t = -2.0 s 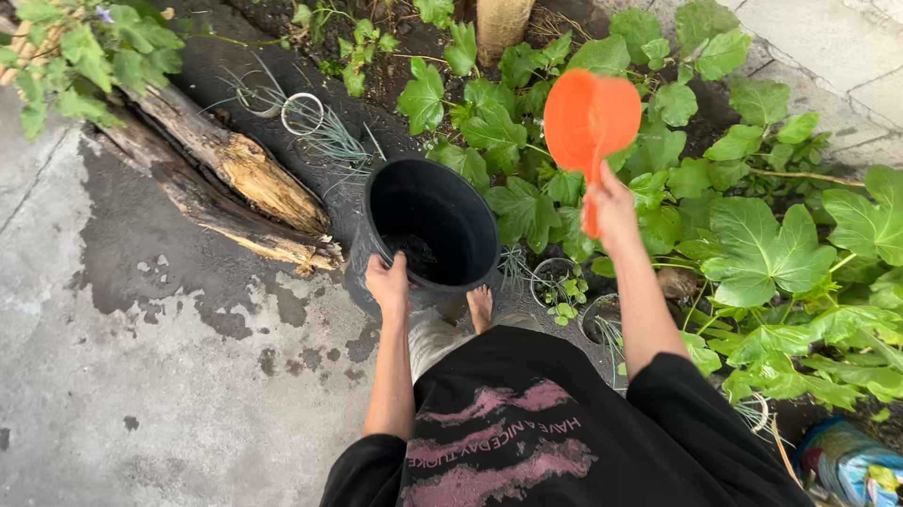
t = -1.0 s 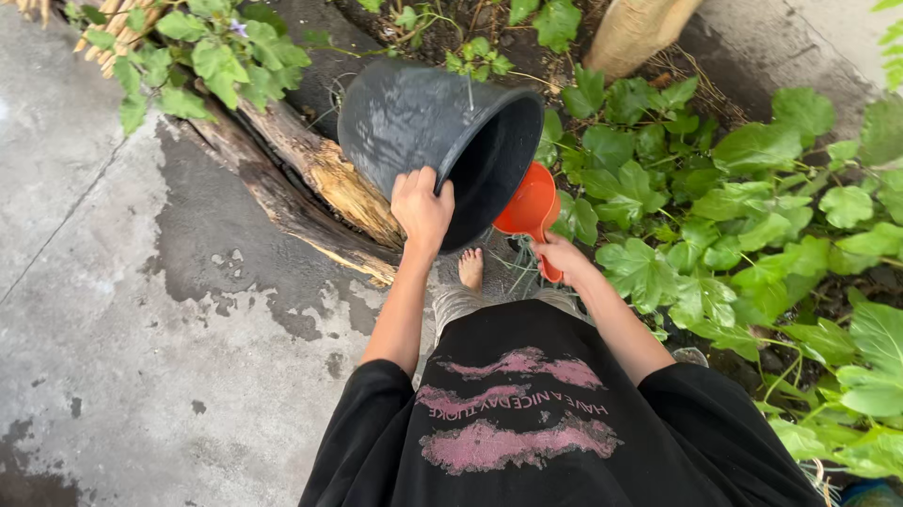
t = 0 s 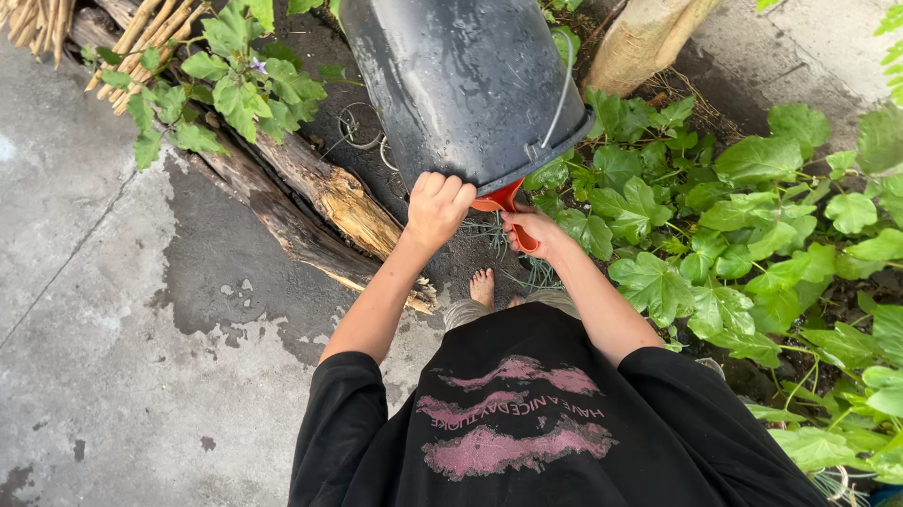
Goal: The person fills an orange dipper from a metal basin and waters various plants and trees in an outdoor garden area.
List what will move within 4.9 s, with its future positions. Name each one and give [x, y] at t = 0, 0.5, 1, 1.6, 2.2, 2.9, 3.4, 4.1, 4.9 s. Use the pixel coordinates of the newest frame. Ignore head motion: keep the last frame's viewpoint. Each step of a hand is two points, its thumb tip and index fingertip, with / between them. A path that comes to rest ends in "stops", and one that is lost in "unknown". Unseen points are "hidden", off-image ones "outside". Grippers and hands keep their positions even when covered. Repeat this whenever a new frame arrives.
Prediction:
black plastic bucket: [459, 82] [472, 113] [434, 164] [441, 144] [382, 235] outside outside outside outside
orange plastic dipper: [501, 199] [579, 203] [688, 209] outside [443, 156] [187, 503] outside outside outside
left hand: [466, 194]/[461, 199] [435, 154]/[427, 161] [406, 197]/[401, 202] [412, 186]/[404, 199] [364, 294]/[363, 306] outside outside outside outside
right hand: [503, 213]/[501, 215] [596, 246]/[586, 237] [678, 202]/[684, 197] [657, 30]/outside [481, 225]/[466, 201] [259, 483]/[239, 477] outside outside outside

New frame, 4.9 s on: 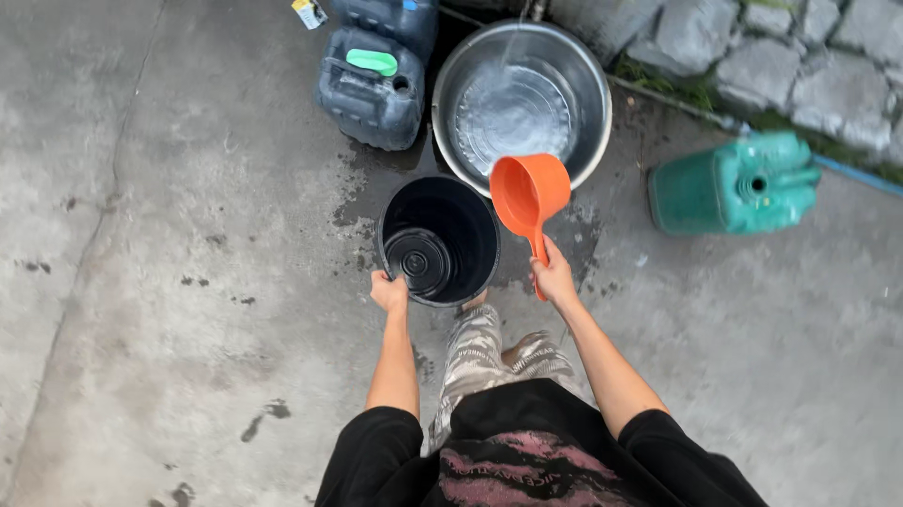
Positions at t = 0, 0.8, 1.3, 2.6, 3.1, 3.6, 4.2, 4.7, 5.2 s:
black plastic bucket: [437, 244] [490, 234] [501, 239] stops
orange plastic dipper: [529, 197] [567, 128] [544, 96] [502, 181] [549, 99] [531, 148] [515, 186] [549, 84] [520, 146]
left hand: [398, 270]/[385, 272] [510, 270]/[507, 278] [512, 253]/[497, 263] [476, 209]/[472, 203] [510, 199]/[498, 201] [500, 203]/[491, 202] [477, 225]/[474, 220] [495, 215]/[483, 219] [492, 216]/[481, 217]
right hand: [533, 262]/[540, 237] [590, 150]/[584, 148] [552, 127]/[550, 122] [552, 187]/[533, 173] [551, 133]/[553, 105] [561, 159]/[550, 156] [560, 194]/[542, 180] [555, 115]/[551, 97] [542, 153]/[535, 152]

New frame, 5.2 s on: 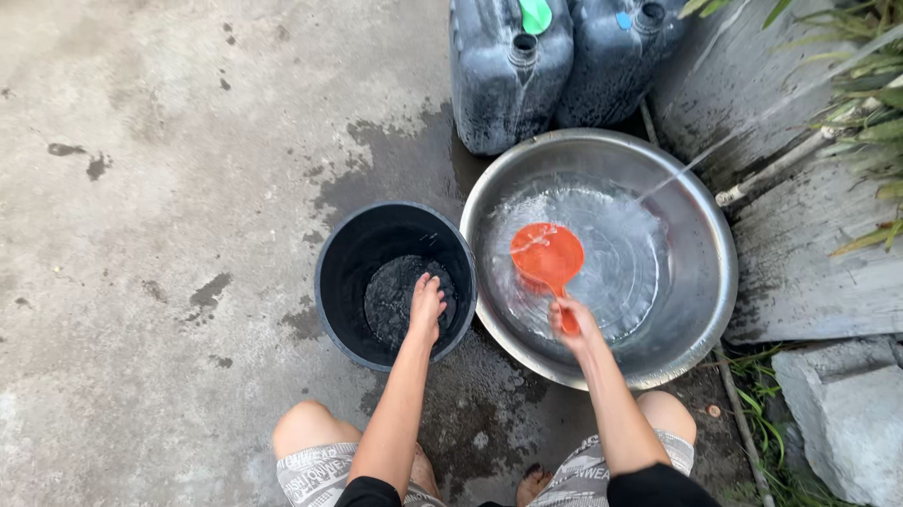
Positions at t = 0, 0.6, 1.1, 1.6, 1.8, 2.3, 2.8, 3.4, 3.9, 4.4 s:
orange plastic dipper: [547, 261] [487, 251] [624, 254] [552, 267] [548, 277] [500, 254] [584, 249] [551, 248] [532, 274] [466, 253]
left hand: [436, 280]/[430, 273] [420, 263]/[433, 259] [424, 274]/[418, 272] [436, 285]/[427, 280] [440, 278]/[432, 273] [427, 260]/[437, 261] [430, 273]/[429, 270] [438, 287]/[429, 279] [435, 272]/[435, 267] [420, 271]/[419, 271]
right hand: [557, 297]/[553, 289] [500, 339]/[510, 291] [599, 311]/[621, 283] [548, 306]/[551, 289] [556, 315]/[554, 310] [514, 337]/[521, 286] [570, 322]/[586, 288] [549, 279]/[548, 270] [551, 348]/[546, 314] [501, 340]/[506, 292]

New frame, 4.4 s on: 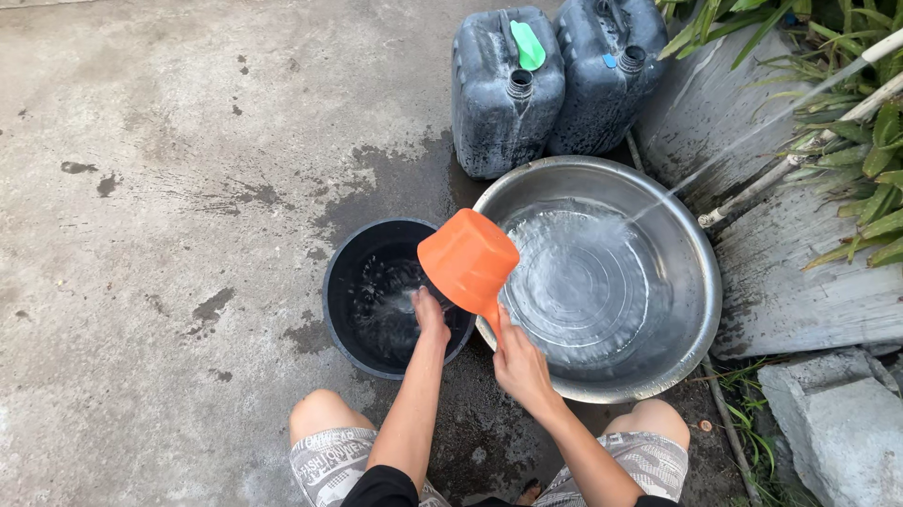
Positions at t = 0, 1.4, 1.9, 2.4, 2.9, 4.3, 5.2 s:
orange plastic dipper: [470, 265] [523, 284] [501, 262] [640, 294] [528, 284] [641, 282] [521, 285]
left hand: [422, 286]/[421, 287] [438, 286]/[436, 280] [433, 290]/[418, 287] [470, 315]/[455, 294] [472, 311]/[454, 287] [473, 312]/[451, 290] [474, 310]/[446, 286]
right hand: [502, 349]/[507, 302] [539, 353]/[541, 318] [517, 350]/[527, 304] [603, 323]/[632, 311] [538, 319]/[531, 306] [614, 311]/[628, 291] [537, 353]/[539, 317]

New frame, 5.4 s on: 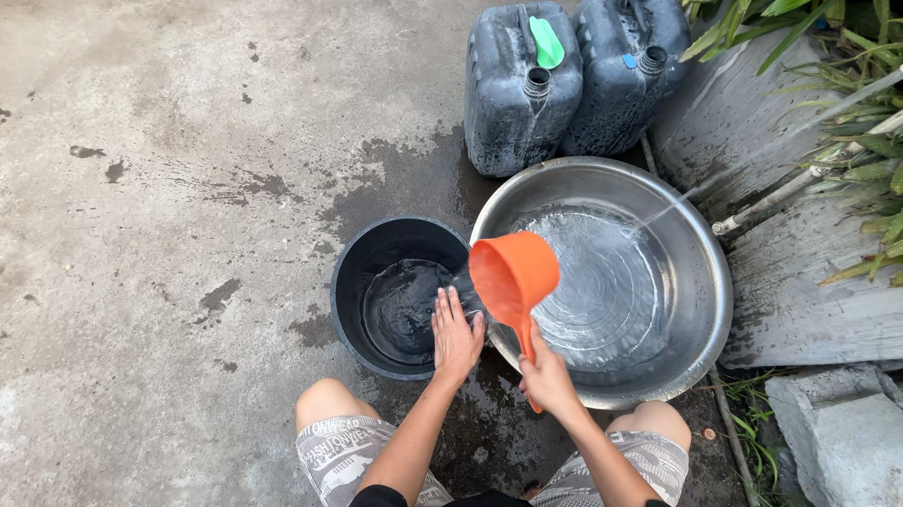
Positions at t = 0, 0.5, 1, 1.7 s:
orange plastic dipper: [514, 280] [587, 263] [565, 260] [526, 281]
right hand: [525, 359]/[538, 320] [570, 330]/[591, 298] [554, 298]/[554, 282] [533, 354]/[540, 315]

